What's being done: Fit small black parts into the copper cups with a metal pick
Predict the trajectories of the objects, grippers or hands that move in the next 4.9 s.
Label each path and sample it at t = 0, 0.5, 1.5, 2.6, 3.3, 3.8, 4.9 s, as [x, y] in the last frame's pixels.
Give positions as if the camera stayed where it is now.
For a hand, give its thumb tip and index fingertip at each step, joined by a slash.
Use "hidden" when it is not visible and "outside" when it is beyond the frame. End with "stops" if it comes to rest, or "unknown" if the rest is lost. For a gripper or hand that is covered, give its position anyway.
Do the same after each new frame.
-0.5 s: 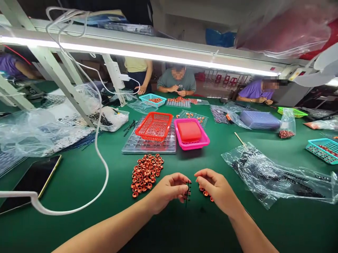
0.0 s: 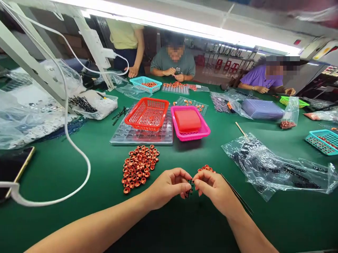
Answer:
black plastic strip of small parts: [190, 188] [190, 195] [183, 209] [189, 195] [188, 197] [186, 207] [189, 194]
left hand: [194, 187]/[192, 181] [193, 192]/[191, 190] [189, 192]/[186, 190] [191, 192]/[189, 191] [189, 192]/[187, 193] [189, 191]/[186, 190] [192, 188]/[190, 185]
right hand: [194, 180]/[193, 185] [194, 187]/[195, 191] [198, 197]/[198, 202] [193, 193]/[195, 196] [195, 191]/[195, 197] [198, 194]/[198, 198] [192, 190]/[195, 195]

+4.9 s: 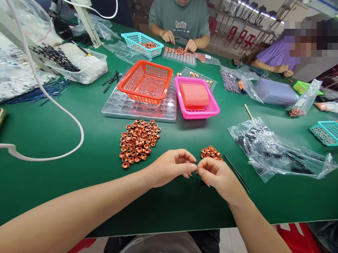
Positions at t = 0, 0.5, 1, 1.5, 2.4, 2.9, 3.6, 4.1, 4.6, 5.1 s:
black plastic strip of small parts: [195, 173] [194, 171] [192, 170] [192, 169] [195, 169] [196, 168] [192, 172] [193, 171] [190, 167] [191, 167]
left hand: [199, 168]/[196, 164] [197, 171]/[192, 170] [196, 168]/[191, 168] [196, 167]/[192, 167] [200, 168]/[194, 168] [200, 170]/[195, 168] [197, 171]/[190, 170] [194, 174]/[191, 171] [194, 171]/[189, 170] [194, 169]/[189, 168]
right hand: [198, 169]/[200, 174] [200, 169]/[199, 173] [206, 171]/[206, 176] [205, 172]/[205, 177] [198, 170]/[199, 174] [197, 171]/[200, 175] [199, 172]/[198, 177] [199, 173]/[198, 177] [203, 169]/[203, 174] [203, 170]/[203, 173]

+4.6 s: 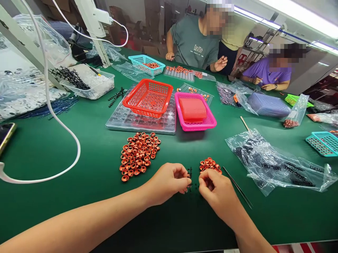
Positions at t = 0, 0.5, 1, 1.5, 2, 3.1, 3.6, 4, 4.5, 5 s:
black plastic strip of small parts: [190, 180] [190, 179] [190, 179] [190, 179] [190, 179] [188, 183] [190, 184] [195, 198] [195, 201] [197, 197]
small pile of copper cups: [210, 167] [210, 167] [210, 167] [210, 167] [211, 166] [218, 166] stops
left hand: [194, 183]/[189, 182] [194, 182]/[188, 180] [195, 181]/[189, 180] [195, 181]/[189, 180] [196, 185]/[188, 180] [191, 184]/[186, 179] [191, 187]/[186, 177] [199, 196]/[191, 189] [201, 200]/[194, 199] [200, 208]/[196, 201]
right hand: [203, 181]/[202, 186] [203, 182]/[202, 186] [204, 180]/[203, 186] [208, 172]/[203, 174] [198, 166]/[193, 159] unknown

